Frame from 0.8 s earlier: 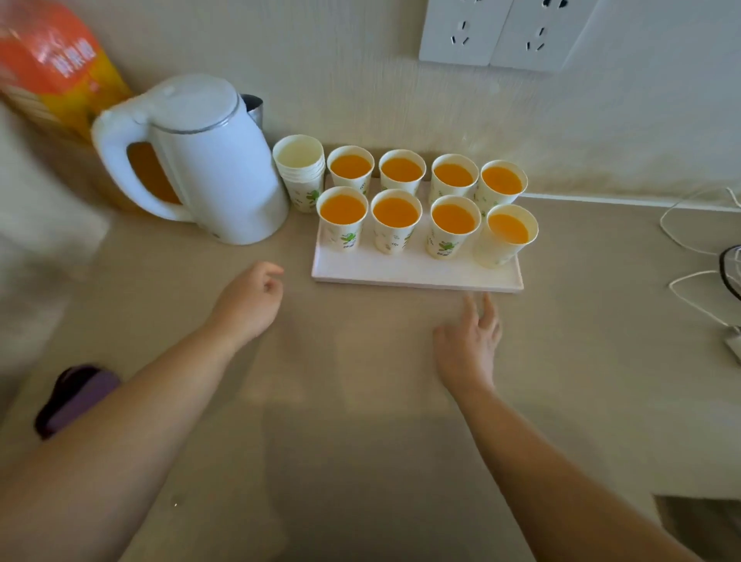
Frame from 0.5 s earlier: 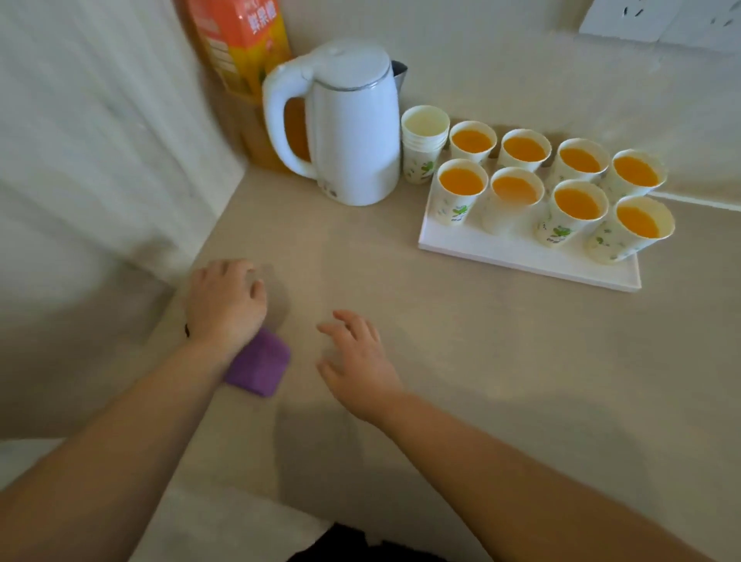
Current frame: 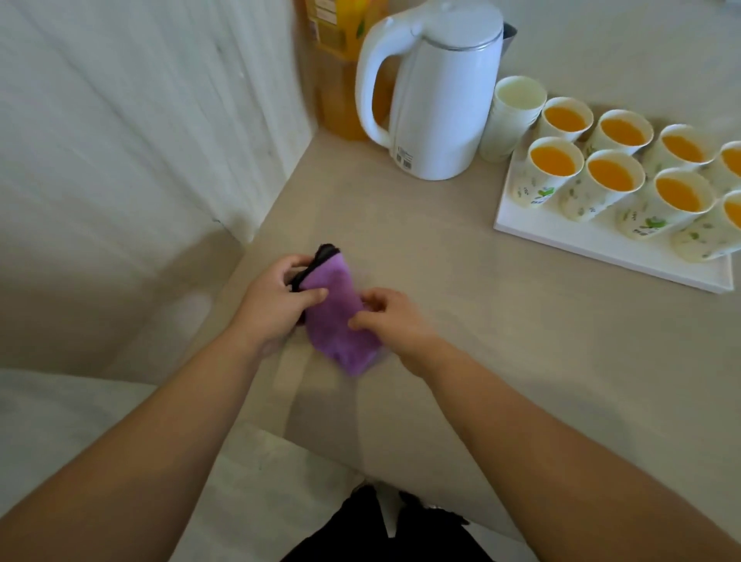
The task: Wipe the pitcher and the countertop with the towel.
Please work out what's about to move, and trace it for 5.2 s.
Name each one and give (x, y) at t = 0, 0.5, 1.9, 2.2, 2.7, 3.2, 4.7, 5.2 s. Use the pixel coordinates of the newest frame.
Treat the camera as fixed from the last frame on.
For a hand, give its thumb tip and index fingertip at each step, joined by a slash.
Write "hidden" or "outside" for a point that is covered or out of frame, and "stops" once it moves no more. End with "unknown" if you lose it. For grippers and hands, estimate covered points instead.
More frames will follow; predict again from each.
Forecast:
purple towel with black trim: (337, 311) (405, 295) (324, 226) (348, 205) (531, 316) (622, 321) (535, 524) (354, 291)
left hand: (324, 296)/(320, 263) (384, 278)/(377, 238) (284, 266)/(276, 256) (304, 273)/(286, 248) (418, 330)/(401, 306) (509, 366)/(487, 333) (334, 401)/(335, 374) (251, 381)/(247, 354)
right hand: (342, 326)/(342, 311) (449, 285)/(461, 265) (309, 257)/(313, 219) (319, 218)/(344, 183) (489, 317)/(518, 281) (567, 318)/(583, 278) (445, 488)/(471, 416) (328, 292)/(351, 249)

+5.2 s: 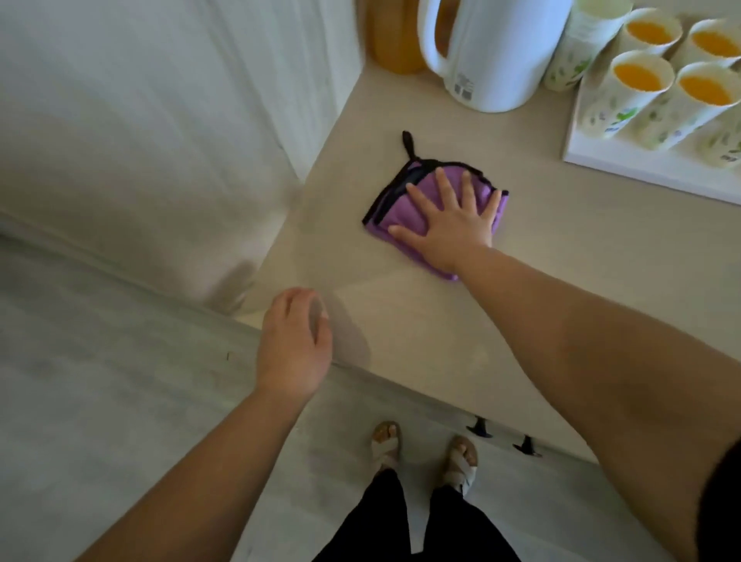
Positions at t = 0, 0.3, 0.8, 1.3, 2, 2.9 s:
purple towel with black trim: (435, 212) (382, 311) (361, 177) (396, 316) (371, 253) (350, 235)
left hand: (320, 314)/(312, 290) (311, 301)/(297, 285) (283, 302)/(284, 283) (321, 320)/(322, 306) (371, 276)/(369, 233) (365, 237)/(355, 225)
right hand: (391, 228)/(410, 186) (333, 358)/(341, 305) (307, 190)/(333, 151) (362, 335)/(367, 304) (387, 250)/(391, 212) (414, 213)/(422, 198)

